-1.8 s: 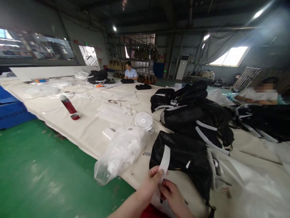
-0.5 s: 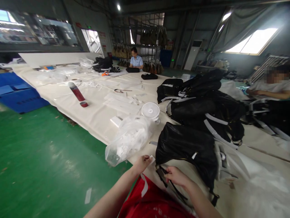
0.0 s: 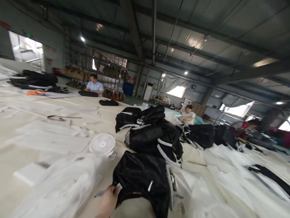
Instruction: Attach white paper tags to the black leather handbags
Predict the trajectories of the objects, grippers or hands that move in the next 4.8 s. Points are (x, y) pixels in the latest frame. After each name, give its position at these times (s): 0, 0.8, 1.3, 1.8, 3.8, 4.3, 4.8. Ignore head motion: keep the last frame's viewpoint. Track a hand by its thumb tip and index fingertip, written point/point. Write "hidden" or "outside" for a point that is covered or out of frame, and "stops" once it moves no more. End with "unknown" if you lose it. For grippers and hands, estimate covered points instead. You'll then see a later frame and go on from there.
white paper strip: (118, 190) outside outside outside hidden hidden outside
left hand: (117, 187)/(117, 194) outside outside outside unknown

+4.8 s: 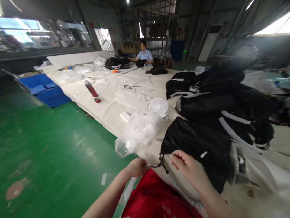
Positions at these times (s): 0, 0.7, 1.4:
white paper strip: (133, 181) (147, 169) (156, 160)
left hand: (147, 169)/(144, 172) (146, 165)/(146, 171) (152, 158)/(152, 161)
right hand: (169, 160)/(170, 165) (156, 157)/(159, 160) (163, 157)/(162, 154)

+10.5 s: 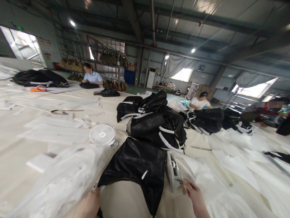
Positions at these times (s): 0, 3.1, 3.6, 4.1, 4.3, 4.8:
left hand: (97, 193)/(101, 196) (101, 191)/(100, 200) (98, 199)/(98, 208) (98, 197)/(97, 208) (98, 201)/(95, 211) (99, 211)/outside
right hand: (184, 180)/(183, 182) (164, 170)/(164, 169) (100, 195)/(100, 201) (96, 204)/(97, 210) (96, 208)/(95, 213) (94, 217)/outside

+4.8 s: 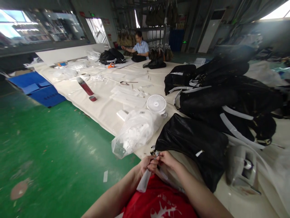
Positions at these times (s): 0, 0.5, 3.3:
white paper strip: (145, 178) (157, 161) (151, 179)
left hand: (158, 157)/(157, 161) (155, 159)/(157, 161) (151, 180)/(152, 181)

